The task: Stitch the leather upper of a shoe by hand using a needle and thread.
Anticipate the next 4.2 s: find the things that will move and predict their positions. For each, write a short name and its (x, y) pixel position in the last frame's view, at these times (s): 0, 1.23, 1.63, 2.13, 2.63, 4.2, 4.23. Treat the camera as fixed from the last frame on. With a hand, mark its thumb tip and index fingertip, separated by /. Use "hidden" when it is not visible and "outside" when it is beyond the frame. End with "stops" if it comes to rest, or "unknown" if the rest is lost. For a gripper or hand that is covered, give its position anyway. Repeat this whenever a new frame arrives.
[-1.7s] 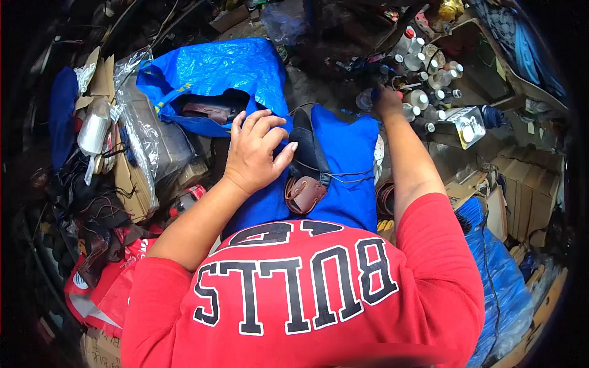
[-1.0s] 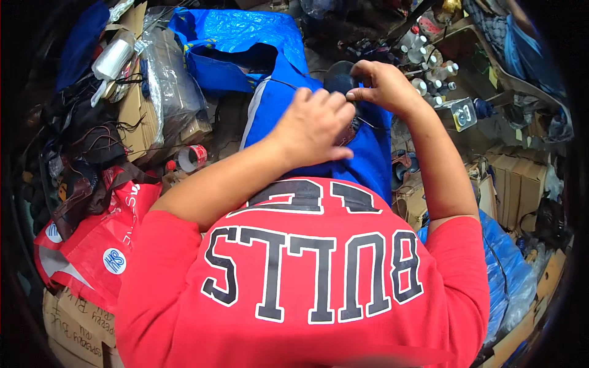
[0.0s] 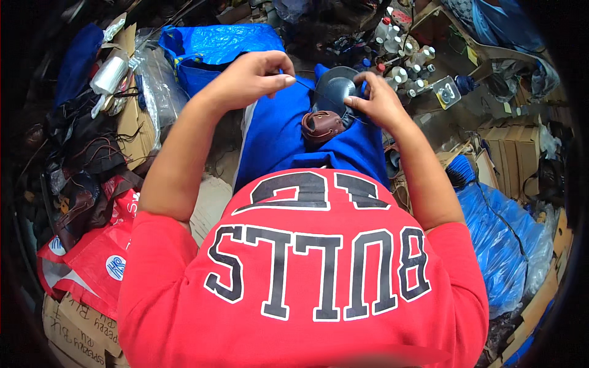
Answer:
long dark thread: (308, 86) (201, 92) (278, 111) (295, 111) (331, 112) hidden hidden
steel sewing needle: hidden hidden (365, 103) (354, 116) stops
steel sewing needle: hidden hidden (273, 133) (289, 137) (305, 112) hidden hidden
right hand: (347, 102)/(355, 86) (368, 77)/(362, 83) (376, 102)/(374, 94) (365, 118)/(370, 115) (359, 121)/(371, 122) (367, 120)/(361, 113) (365, 120)/(360, 112)

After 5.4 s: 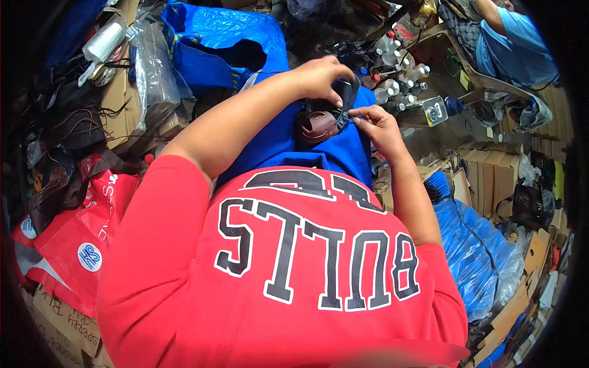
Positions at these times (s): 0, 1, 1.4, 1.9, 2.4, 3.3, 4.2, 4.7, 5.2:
long dark thread: hidden (262, 88) (262, 88) (269, 81) (266, 84) (266, 82) (271, 89) (338, 108) (353, 121)
left hand: (336, 105)/(348, 81) (318, 105)/(331, 104) (319, 106)/(330, 105) (330, 101)/(336, 103) (324, 104)/(334, 105) (327, 104)/(333, 104) (334, 113)/(335, 105) (327, 104)/(329, 100) (328, 109)/(327, 104)
right hand: (354, 122)/(351, 113) (358, 120)/(349, 113) (357, 119)/(348, 112) (360, 122)/(346, 112) (360, 122)/(350, 111) (359, 117)/(348, 110) (346, 115)/(346, 111) (361, 123)/(363, 120) (372, 111)/(374, 106)

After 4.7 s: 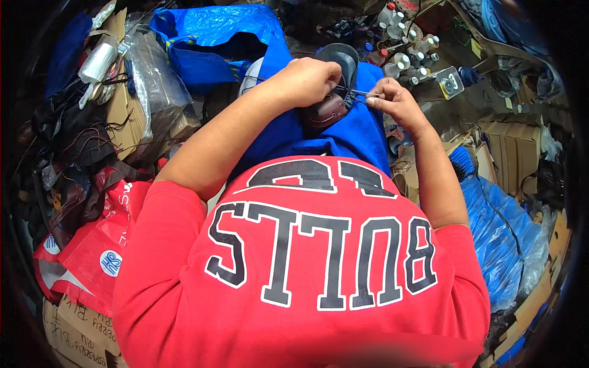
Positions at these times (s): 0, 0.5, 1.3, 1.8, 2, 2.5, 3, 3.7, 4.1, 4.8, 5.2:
long dark thread: (342, 88) (360, 100) (349, 98) (308, 87) (316, 87) (321, 85) (371, 101) hidden hidden (314, 76) (345, 87)
steel sewing needle: (365, 94) (364, 91) hidden hidden hidden hidden (360, 90) (350, 94) hidden hidden hidden
left hand: (331, 86)/(333, 81) (332, 91)/(331, 86) (324, 48)/(332, 68) (34, 113)/(30, 116) (153, 64)/(154, 46) (204, 71)/(195, 85) (350, 84)/(354, 59) (340, 93)/(348, 88) (336, 89)/(349, 80) (256, 40)/(258, 53) (249, 17)/(253, 42)
right hand: (369, 102)/(371, 98) (379, 88)/(381, 82) (373, 46)/(362, 56) (498, 173)/(500, 169) (451, 144)/(455, 130) (417, 118)/(419, 124) (376, 96)/(372, 88) (363, 105)/(357, 97) (361, 96)/(355, 97) (373, 90)/(377, 85) (402, 67)/(393, 67)

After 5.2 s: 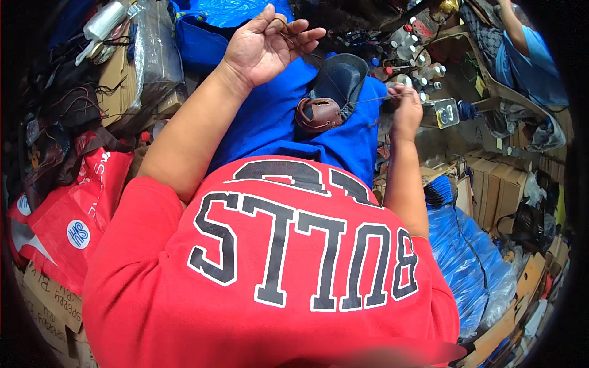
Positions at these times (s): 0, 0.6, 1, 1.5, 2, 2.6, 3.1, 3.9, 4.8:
long dark thread: (345, 95) (315, 75) (263, 68) (263, 68) (356, 120) hidden hidden (264, 59) (264, 59)
steel sewing needle: hidden (369, 112) (369, 112) (368, 112) (368, 112) (351, 108) stops
left hand: (265, 5)/(263, 31) (245, 27)/(246, 34) (320, 129)/(323, 109) (343, 100)/(350, 79) (350, 98)/(355, 77) (339, 92)/(353, 89) (343, 93)/(356, 86) (338, 100)/(358, 86) (319, 94)/(330, 93)
right hand: (404, 87)/(394, 85) (400, 132)/(402, 118) (356, 93)/(370, 83) (350, 102)/(366, 106) (371, 128)/(376, 131) (359, 116)/(355, 109) (357, 113)/(356, 106) (352, 110)/(353, 105) (361, 114)/(352, 104)

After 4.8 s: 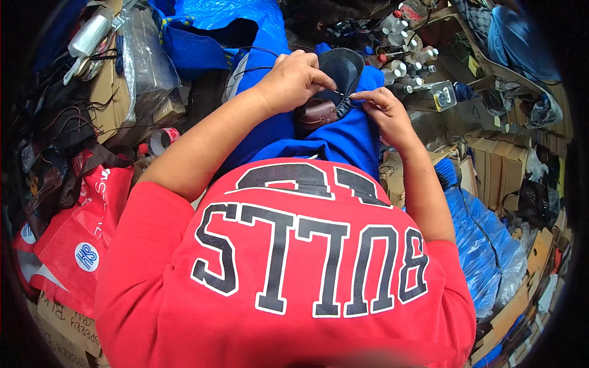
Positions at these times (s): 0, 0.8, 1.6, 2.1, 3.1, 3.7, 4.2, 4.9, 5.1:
long dark thread: (260, 57) (266, 58) (262, 58) (335, 77) (346, 95) (330, 87) (312, 79) (309, 83) (365, 106)
steel sewing needle: (351, 98) (350, 95) (349, 92) (354, 95) (350, 95) hidden hidden hidden (363, 91)
steel sewing needle: (339, 93) hidden (337, 92) (334, 89) hidden hidden hidden hidden (351, 74)
left hand: (320, 88)/(331, 87) (330, 89)/(338, 88) (328, 94)/(331, 85) (325, 90)/(321, 83) (315, 88)/(315, 85) (329, 82)/(330, 95) (81, 60)/(81, 52) (236, 52)/(231, 35) (346, 90)/(349, 64)
right hand: (364, 105)/(354, 96) (359, 102)/(351, 95) (355, 107)/(353, 93) (364, 102)/(366, 102) (369, 105)/(368, 101) (388, 83)/(377, 89) (472, 172)/(476, 164) (422, 124)/(419, 120) (379, 101)/(377, 92)

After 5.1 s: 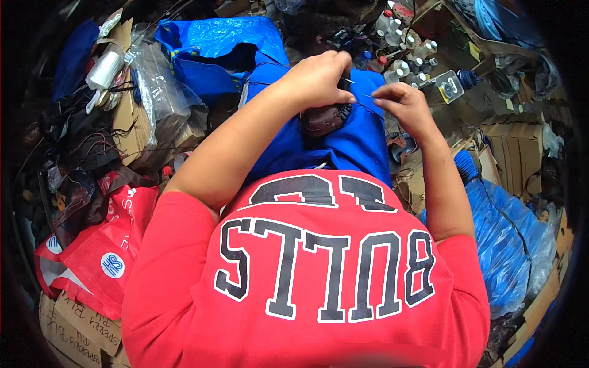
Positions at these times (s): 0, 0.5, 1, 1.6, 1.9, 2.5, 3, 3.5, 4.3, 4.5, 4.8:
brown leather shoe on dark last: (329, 104) (329, 97) (327, 96) (327, 98) (326, 97) (320, 92) (320, 92) (326, 89) (332, 108) (335, 111) (328, 107)
long dark thread: (367, 109) hidden hidden hidden (340, 77) (321, 91) (294, 82) (266, 90) (266, 90) (266, 90) (345, 112)
steel sewing needle: (368, 96) (351, 98) (346, 101) (351, 101) (354, 98) (358, 94) (362, 91) hidden hidden hidden (383, 110)
left hand: (346, 96)/(345, 70) (346, 96)/(345, 92) (340, 97)/(346, 94) (337, 100)/(349, 96) (338, 86)/(345, 62) (242, 75)/(239, 88) (233, 49)/(233, 68) (333, 125)/(326, 106) (349, 96)/(347, 79) (362, 102)/(361, 81) (356, 96)/(354, 76)
right hand: (381, 101)/(378, 93) (363, 99)/(360, 94) (356, 106)/(353, 98) (363, 105)/(354, 102) (351, 101)/(353, 98) (399, 71)/(393, 77) (418, 88)/(415, 101) (351, 77)/(343, 48) (359, 96)/(374, 97) (355, 114)/(366, 119) (380, 124)/(389, 133)

